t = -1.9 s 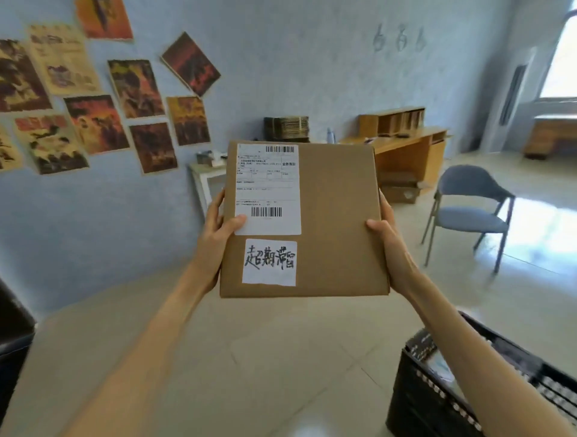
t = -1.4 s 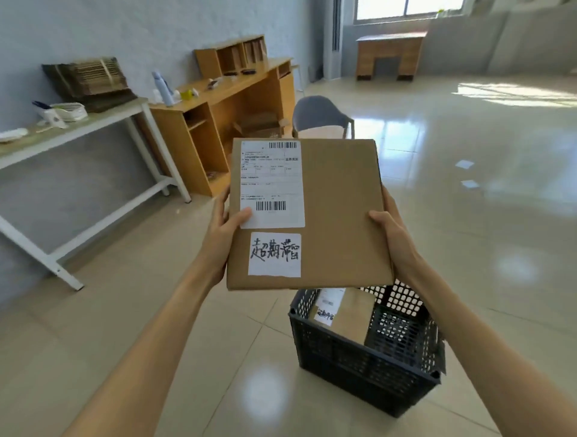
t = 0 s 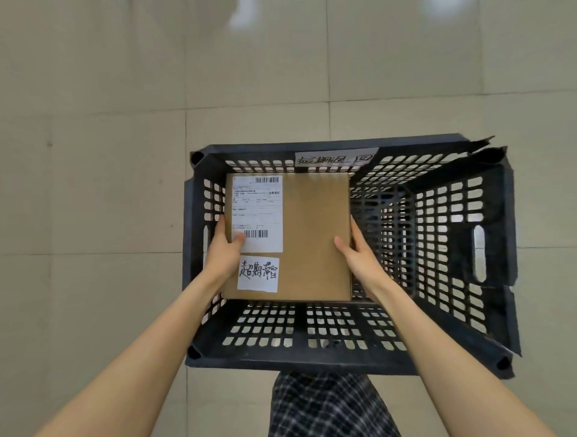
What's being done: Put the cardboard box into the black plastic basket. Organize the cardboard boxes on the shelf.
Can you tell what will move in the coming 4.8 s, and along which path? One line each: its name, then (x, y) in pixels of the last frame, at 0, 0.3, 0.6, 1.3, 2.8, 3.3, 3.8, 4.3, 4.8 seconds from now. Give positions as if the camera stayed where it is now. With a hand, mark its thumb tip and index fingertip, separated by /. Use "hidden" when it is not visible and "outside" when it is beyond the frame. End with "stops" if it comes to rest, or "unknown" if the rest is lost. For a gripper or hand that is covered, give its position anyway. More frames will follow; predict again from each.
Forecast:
left hand: (240, 231)/(227, 213) (248, 233)/(226, 214) (239, 210)/(231, 191) unknown
right hand: (335, 236)/(349, 214) (333, 234)/(349, 213) (328, 220)/(341, 201) unknown

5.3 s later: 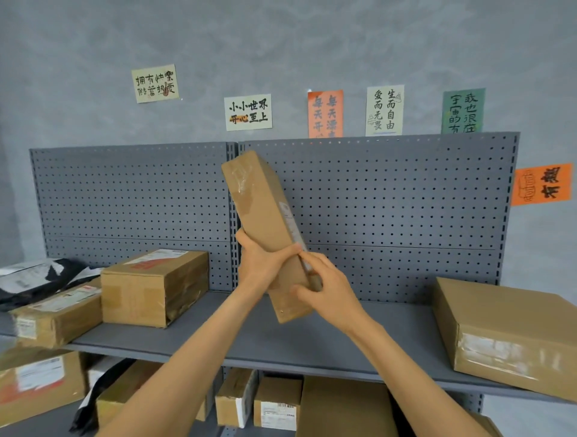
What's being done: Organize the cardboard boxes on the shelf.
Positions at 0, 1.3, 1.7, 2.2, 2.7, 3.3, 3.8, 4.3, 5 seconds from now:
narrow flat cardboard box: (269, 234) (199, 304) (194, 310) stops
wide plain cardboard box: (509, 333) (509, 333) (509, 333) (509, 333) (526, 340) (533, 318) (441, 251) (404, 208) (368, 261)
left hand: (302, 243)/(256, 228) (168, 300)/(174, 306) (166, 306)/(167, 311) (233, 282)/(232, 277) (474, 334)/(457, 302) (503, 319)/(479, 273) (403, 265)/(393, 213) (370, 242)/(338, 225) (325, 222)/(319, 215)
right hand: (291, 284)/(294, 249) (225, 300)/(233, 310) (216, 307)/(225, 317) (301, 294)/(322, 288) (565, 339)/outside outside (525, 226)/(552, 209) (420, 275)/(416, 275) (421, 259)/(412, 269)

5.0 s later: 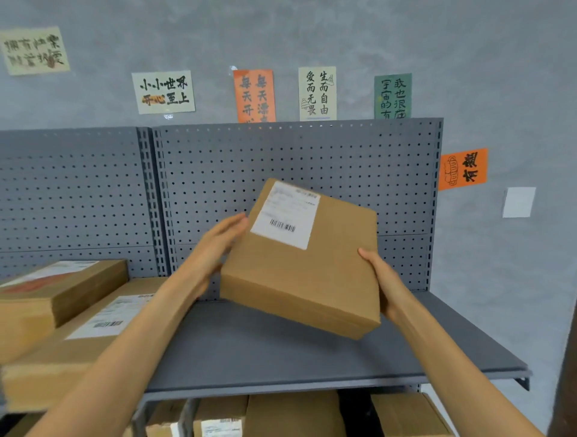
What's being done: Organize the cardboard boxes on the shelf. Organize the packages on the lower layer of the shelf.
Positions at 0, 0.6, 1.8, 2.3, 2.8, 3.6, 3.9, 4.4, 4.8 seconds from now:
wide plain cardboard box: (302, 258) (235, 301) (216, 320) (215, 326) (215, 326) hidden hidden hidden hidden
left hand: (248, 218)/(245, 209) (184, 283)/(181, 273) (167, 311)/(167, 282) outside outside outside outside outside outside
right hand: (356, 251)/(349, 261) (278, 276)/(280, 287) (252, 317)/(260, 277) outside outside outside outside outside outside

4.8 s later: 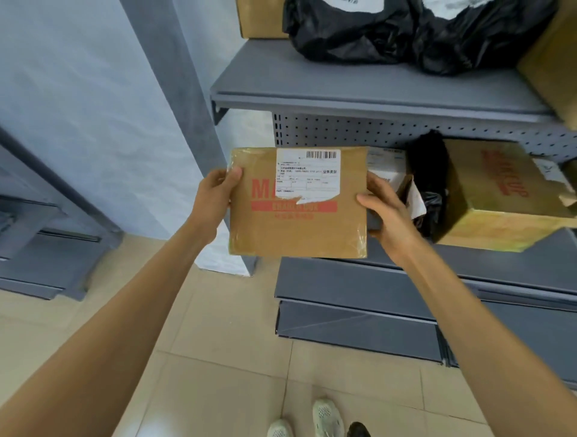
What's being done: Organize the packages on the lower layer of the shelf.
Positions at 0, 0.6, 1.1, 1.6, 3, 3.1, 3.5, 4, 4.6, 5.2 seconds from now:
red-printed cardboard box with red and white sticker: (298, 202) (305, 203) (310, 171) (313, 167) (302, 167) stops
small cardboard box with white label: (388, 169) (388, 169) (388, 169) (388, 169) (416, 161) (415, 166) (408, 171) (383, 166) (382, 172) (373, 171)
black plastic mailer with torn label: (427, 183) (427, 183) (427, 183) (427, 183) (427, 183) (427, 183) (427, 183) (427, 183) (427, 183) (440, 187)
left hand: (240, 166)/(241, 176) (256, 187)/(257, 167) (272, 158)/(275, 154) (289, 142)/(281, 126) (404, 173)/(389, 157) (396, 184)/(384, 164) (386, 187)/(378, 167) (391, 171)/(376, 165) (398, 169)/(374, 170) (407, 202)/(397, 205)
right hand: (354, 197)/(357, 172) (356, 211)/(356, 200) (349, 169)/(345, 164) (377, 163)/(387, 164) (442, 176)/(451, 179) (441, 185)/(453, 188) (436, 188)/(444, 189) (405, 178)/(409, 166) (423, 177)/(420, 157) (458, 179)/(456, 179)

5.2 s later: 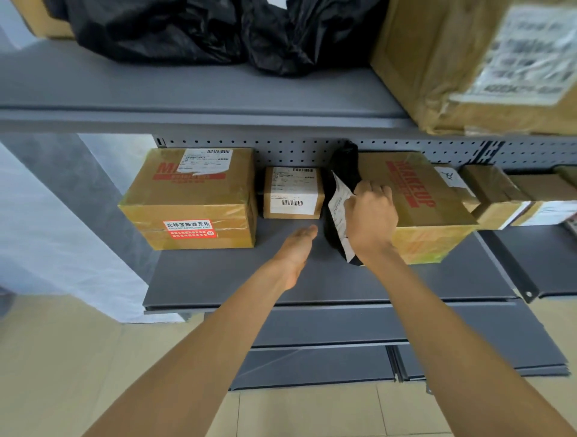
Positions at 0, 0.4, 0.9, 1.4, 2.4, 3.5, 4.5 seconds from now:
black plastic mailer with torn label: (344, 205) (377, 218) (328, 270) (334, 251) (366, 225) (360, 222) (360, 222)
red-printed cardboard box with handwritten note: (418, 205) (418, 205) (418, 205) (418, 205) (418, 205) (418, 205) (517, 230)
left hand: (315, 226)/(308, 228) (357, 219)/(350, 210) (299, 269)/(294, 240) (321, 249)/(311, 234) (349, 225)/(345, 222) (413, 231)/(384, 199) outside
right hand: (360, 196)/(359, 195) (411, 211)/(423, 224) (348, 274)/(371, 242) (349, 255)/(347, 249) (369, 231)/(369, 229) (461, 259)/(479, 251) outside

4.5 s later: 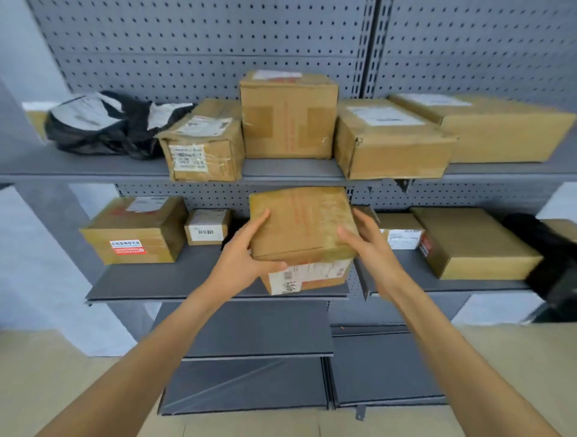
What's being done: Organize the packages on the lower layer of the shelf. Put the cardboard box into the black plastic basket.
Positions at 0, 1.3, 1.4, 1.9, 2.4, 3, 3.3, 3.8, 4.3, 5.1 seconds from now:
red-printed cardboard box with handwritten note: (303, 236) (494, 344) outside hidden hidden hidden hidden hidden hidden hidden
left hand: (289, 265)/(271, 208) (399, 396)/(365, 301) (504, 415)/(448, 320) unknown
right hand: (334, 228)/(347, 207) outside/(573, 351) outside unknown

